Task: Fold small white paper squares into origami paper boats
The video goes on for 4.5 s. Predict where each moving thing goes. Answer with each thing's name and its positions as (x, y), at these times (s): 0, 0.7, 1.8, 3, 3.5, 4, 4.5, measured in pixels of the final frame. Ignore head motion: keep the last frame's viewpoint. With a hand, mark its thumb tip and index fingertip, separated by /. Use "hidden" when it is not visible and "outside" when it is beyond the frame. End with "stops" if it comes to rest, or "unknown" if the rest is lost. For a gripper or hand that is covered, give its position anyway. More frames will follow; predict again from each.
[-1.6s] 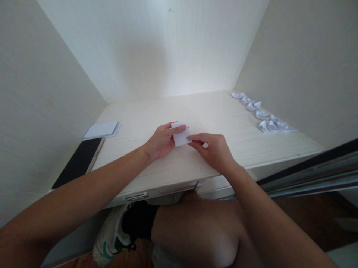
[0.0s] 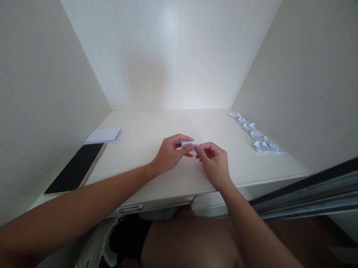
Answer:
small white folded paper: (190, 145) (191, 149) (190, 158) (190, 157) (188, 158) (190, 155) (191, 154)
left hand: (198, 145)/(194, 142) (198, 145)/(196, 141) (196, 147)/(193, 148) (197, 151)/(194, 151) (194, 151)/(192, 149) (196, 146)/(193, 145) (196, 147)/(194, 145)
right hand: (194, 145)/(197, 151) (193, 146)/(198, 149) (196, 158)/(193, 157) (195, 155)/(195, 162) (192, 156)/(194, 161) (193, 149)/(196, 156) (193, 147)/(198, 155)

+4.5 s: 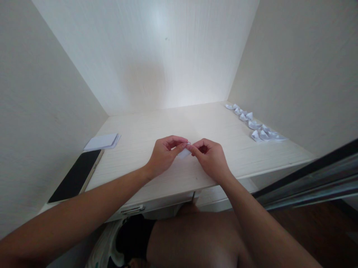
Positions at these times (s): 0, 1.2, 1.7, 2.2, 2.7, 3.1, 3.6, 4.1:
right hand: (185, 143)/(192, 151) (190, 142)/(192, 147) (187, 146)/(192, 145) (188, 143)/(190, 145) stops

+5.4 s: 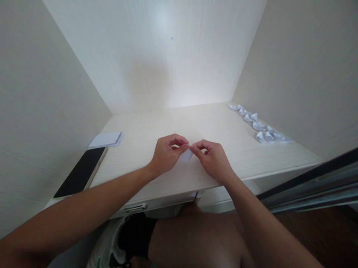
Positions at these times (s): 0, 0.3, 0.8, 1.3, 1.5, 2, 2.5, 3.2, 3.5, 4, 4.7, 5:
small white folded paper: (187, 153) (186, 153) (184, 150) (186, 146) (185, 145) (185, 149) (180, 154) (185, 147) (187, 144) (185, 148) (185, 147) (184, 151)
left hand: (190, 145)/(188, 145) (189, 145)/(188, 142) (188, 141)/(186, 139) (188, 138)/(183, 133) (186, 138)/(182, 130) (190, 142)/(186, 135) (182, 132)/(176, 125) (177, 125)/(175, 129) (184, 129)/(186, 139) (188, 137)/(189, 144) (188, 136)/(191, 141) (192, 141)/(191, 144)
right hand: (191, 146)/(189, 150) (190, 146)/(188, 150) (186, 148)/(186, 152) (183, 158)/(183, 163) (184, 161)/(185, 160) (189, 152)/(188, 162) (186, 158)/(186, 166) (188, 152)/(188, 161) (190, 149)/(189, 158) (188, 152)/(188, 161) (189, 151)/(188, 160) (188, 154)/(187, 162)

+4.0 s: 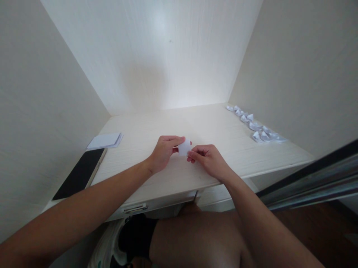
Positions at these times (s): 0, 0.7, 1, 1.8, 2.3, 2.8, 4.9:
left hand: (188, 137)/(188, 144) (188, 136)/(190, 141) (191, 141)/(190, 144) (186, 133)/(188, 138) (184, 135)/(187, 138) (193, 146)/(188, 143) (182, 153)/(188, 151)
right hand: (188, 152)/(188, 161) (188, 151)/(188, 159) (187, 154)/(187, 162) (191, 150)/(192, 158) (190, 151)/(191, 159) (188, 144)/(191, 139) (191, 152)/(191, 155)

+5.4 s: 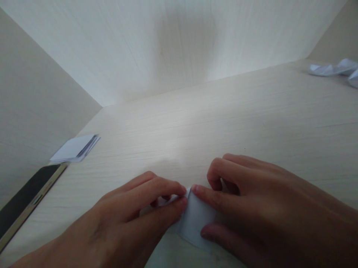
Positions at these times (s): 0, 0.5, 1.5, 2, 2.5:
right hand: (200, 209)/(208, 218) (202, 204)/(207, 215) (202, 209)/(200, 210) (207, 209)/(198, 213) (206, 206)/(200, 206)

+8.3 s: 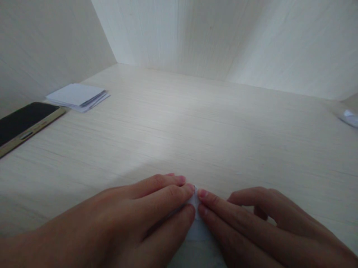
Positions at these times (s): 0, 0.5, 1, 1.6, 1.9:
small white folded paper: hidden hidden (193, 201) (198, 219) (202, 232)

